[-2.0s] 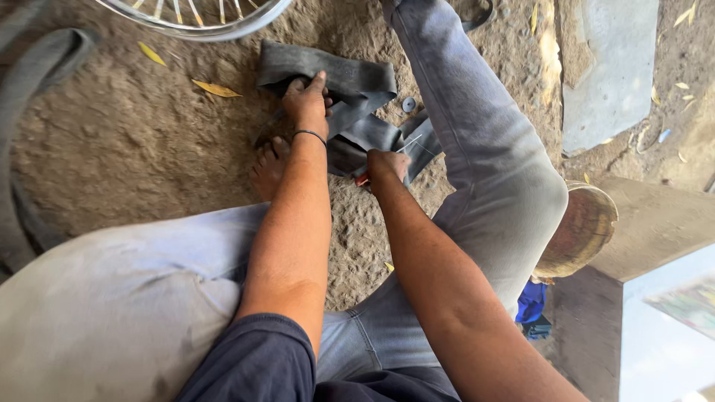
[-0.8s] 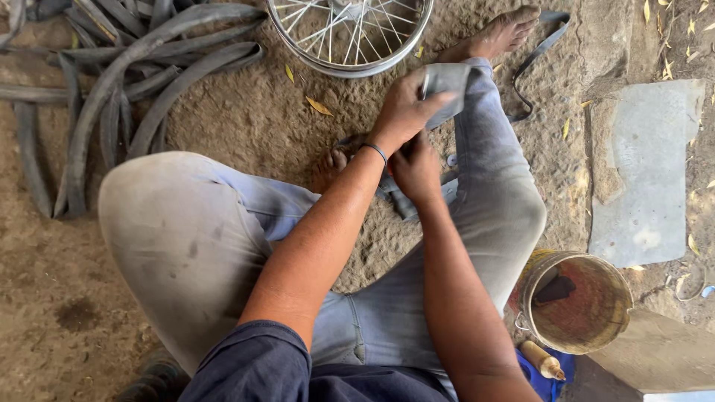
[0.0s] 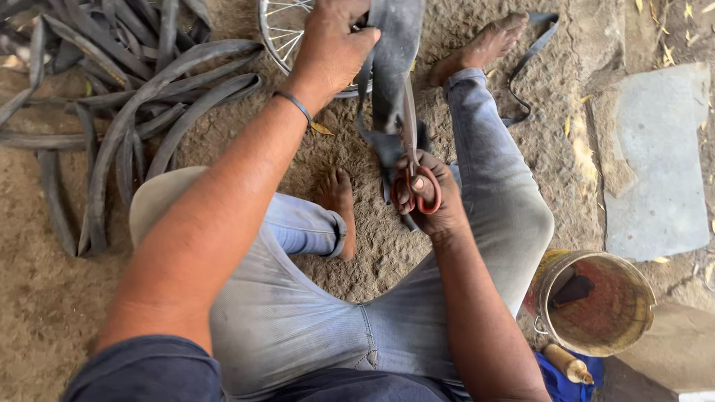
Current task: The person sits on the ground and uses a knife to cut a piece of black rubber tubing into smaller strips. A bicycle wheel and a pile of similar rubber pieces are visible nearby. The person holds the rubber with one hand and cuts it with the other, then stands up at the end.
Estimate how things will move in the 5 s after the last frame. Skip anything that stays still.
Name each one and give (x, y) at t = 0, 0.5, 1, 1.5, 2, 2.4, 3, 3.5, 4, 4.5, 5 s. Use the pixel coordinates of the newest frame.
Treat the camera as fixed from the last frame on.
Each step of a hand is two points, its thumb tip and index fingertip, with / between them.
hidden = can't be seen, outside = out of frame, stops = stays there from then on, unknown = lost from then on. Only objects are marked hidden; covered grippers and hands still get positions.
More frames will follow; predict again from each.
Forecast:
orange-handled scissors: (412, 156) (389, 153) (401, 140) (413, 143) (420, 140) (417, 142) stops
flat piece of black rubber tubing: (393, 54) (391, 62) (407, 82) (421, 87) stops
left hand: (377, 31)/(380, 9) (372, 42)/(376, 20) (394, 92)/(408, 33) (407, 110)/(400, 42) (412, 117)/(412, 44) (408, 106)/(413, 45) (411, 113)/(419, 52) (411, 107)/(418, 43) (413, 108)/(420, 50) (408, 104)/(415, 49) (407, 109)/(417, 59)
right hand: (417, 179)/(400, 163) (392, 179)/(373, 164) (394, 167)/(386, 152) (392, 153)/(400, 137) (396, 152)/(405, 135) (392, 157)/(403, 142) (395, 154)/(405, 130) (391, 159)/(402, 142) (392, 155)/(403, 133) (384, 156)/(401, 145) (388, 156)/(401, 140)

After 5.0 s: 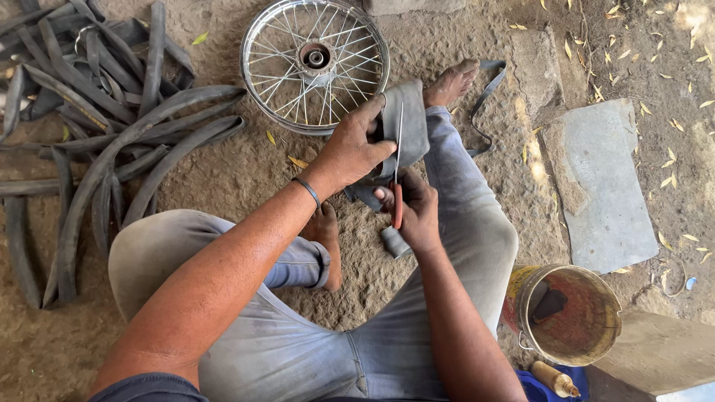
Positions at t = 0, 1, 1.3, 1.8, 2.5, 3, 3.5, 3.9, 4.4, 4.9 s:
orange-handled scissors: (397, 179) (396, 177) (397, 177) (400, 174) (408, 174) stops
flat piece of black rubber tubing: (402, 128) (402, 126) (405, 128) (406, 128) (414, 137) (415, 135) (415, 128) (413, 121) (417, 127) (416, 120)
left hand: (389, 148)/(394, 106) (391, 141)/(398, 98) (392, 145)/(397, 95) (395, 143)/(401, 104) (400, 149)/(397, 112) (405, 139)/(401, 133) (403, 139)/(403, 87) (394, 145)/(398, 90) (402, 144)/(405, 95) (401, 147)/(401, 89)
right hand: (374, 190)/(385, 176) (374, 191)/(383, 180) (374, 188)/(383, 175) (376, 187)/(389, 171) (386, 185)/(396, 165) (385, 182)/(398, 160) (386, 191)/(397, 168) stops

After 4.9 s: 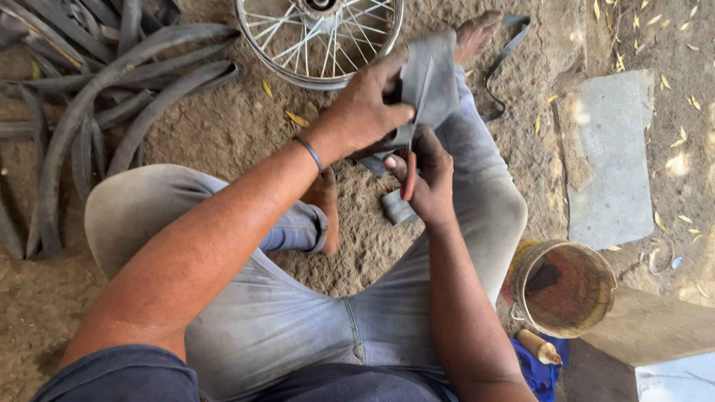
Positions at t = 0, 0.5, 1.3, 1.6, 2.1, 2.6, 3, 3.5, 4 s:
orange-handled scissors: (411, 146) (422, 148) (407, 163) (407, 170) (406, 162) (404, 171) (404, 168) (405, 166) (411, 160)
flat piece of black rubber tubing: (426, 89) (439, 93) (416, 112) (421, 116) (420, 114) (414, 116) (416, 113) (417, 119) (421, 101)
left hand: (407, 119)/(411, 53) (426, 115)/(424, 42) (404, 136)/(403, 67) (408, 132)/(400, 75) (401, 139)/(395, 82) (399, 134)/(390, 82) (402, 138)/(394, 84) (402, 135)/(401, 113) (411, 129)/(404, 60)
right hand: (386, 156)/(399, 140) (400, 163)/(405, 151) (382, 178)/(388, 158) (384, 178)/(390, 176) (380, 178)/(391, 163) (382, 183)/(390, 168) (381, 179)/(392, 167) (385, 175)/(391, 162) (390, 170)/(398, 165)

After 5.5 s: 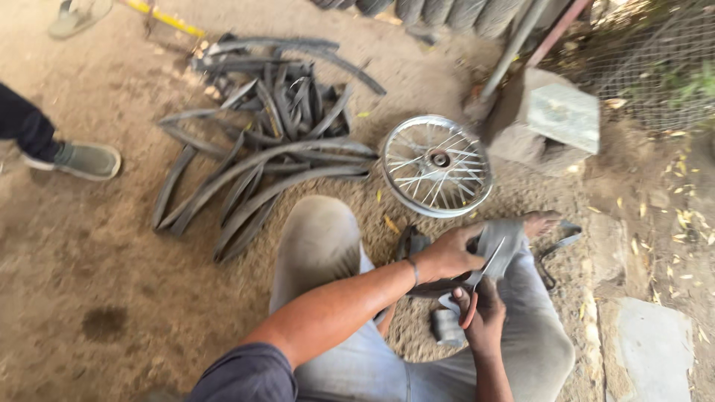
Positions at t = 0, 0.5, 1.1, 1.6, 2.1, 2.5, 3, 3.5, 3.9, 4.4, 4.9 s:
orange-handled scissors: (476, 286) (475, 286) (474, 289) (476, 284) (471, 289) (473, 289) (472, 291) (468, 297) (472, 294) (471, 292) (461, 290)
flat piece of black rubber tubing: (495, 249) (493, 250) (491, 254) (492, 254) (491, 249) (490, 254) (492, 262) (487, 265) (491, 268) (491, 262) (478, 251)
left hand: (483, 264)/(491, 227) (480, 261)/(490, 242) (477, 264)/(484, 232) (476, 264)/(486, 237) (474, 260)/(478, 221) (473, 267)/(478, 227) (476, 263)/(482, 232) (474, 276)/(477, 234) (476, 279)/(478, 237) (477, 276)/(479, 236) (468, 269)/(472, 247)

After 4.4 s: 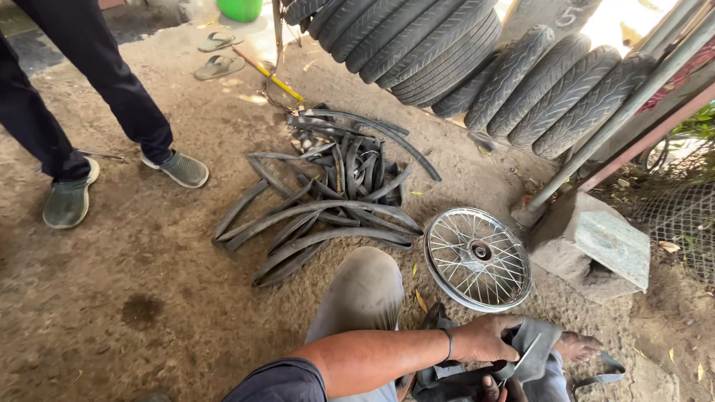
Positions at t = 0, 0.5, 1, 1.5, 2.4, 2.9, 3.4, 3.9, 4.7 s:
orange-handled scissors: (505, 381) (495, 373) (487, 369) (494, 372) (497, 376) (495, 374) (500, 382) (498, 376) (500, 374)
flat piece of black rubber tubing: (532, 351) (519, 335) (516, 332) (519, 339) (520, 342) (518, 344) (523, 347) (518, 346) (523, 340)
left hand: (515, 362)/(523, 321) (506, 351)/(513, 330) (504, 342)/(518, 313) (499, 347)/(514, 322) (500, 352)/(515, 319) (506, 346)/(520, 327) (506, 356)/(517, 315) (509, 347)/(518, 319) (501, 349)/(517, 316)
right hand: (486, 368)/(491, 358) (482, 367)/(487, 358) (463, 366)/(477, 369) (474, 367)/(480, 361) (477, 373)/(492, 366) (474, 370)/(482, 373) (475, 374)/(492, 371) (478, 370)/(486, 371) (477, 367)/(487, 362)

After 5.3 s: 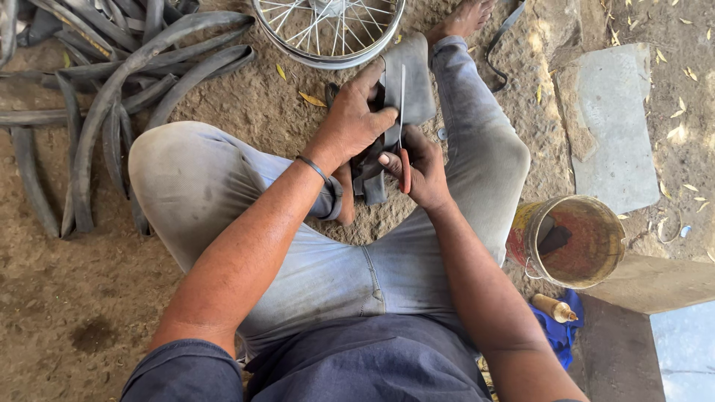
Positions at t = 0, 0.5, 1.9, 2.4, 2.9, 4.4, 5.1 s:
left hand: (392, 114)/(384, 58) (399, 120)/(392, 64) (394, 110)/(383, 58) (389, 111)/(383, 62) (395, 124)/(396, 81) (398, 112)/(382, 54) (391, 119)/(378, 60)

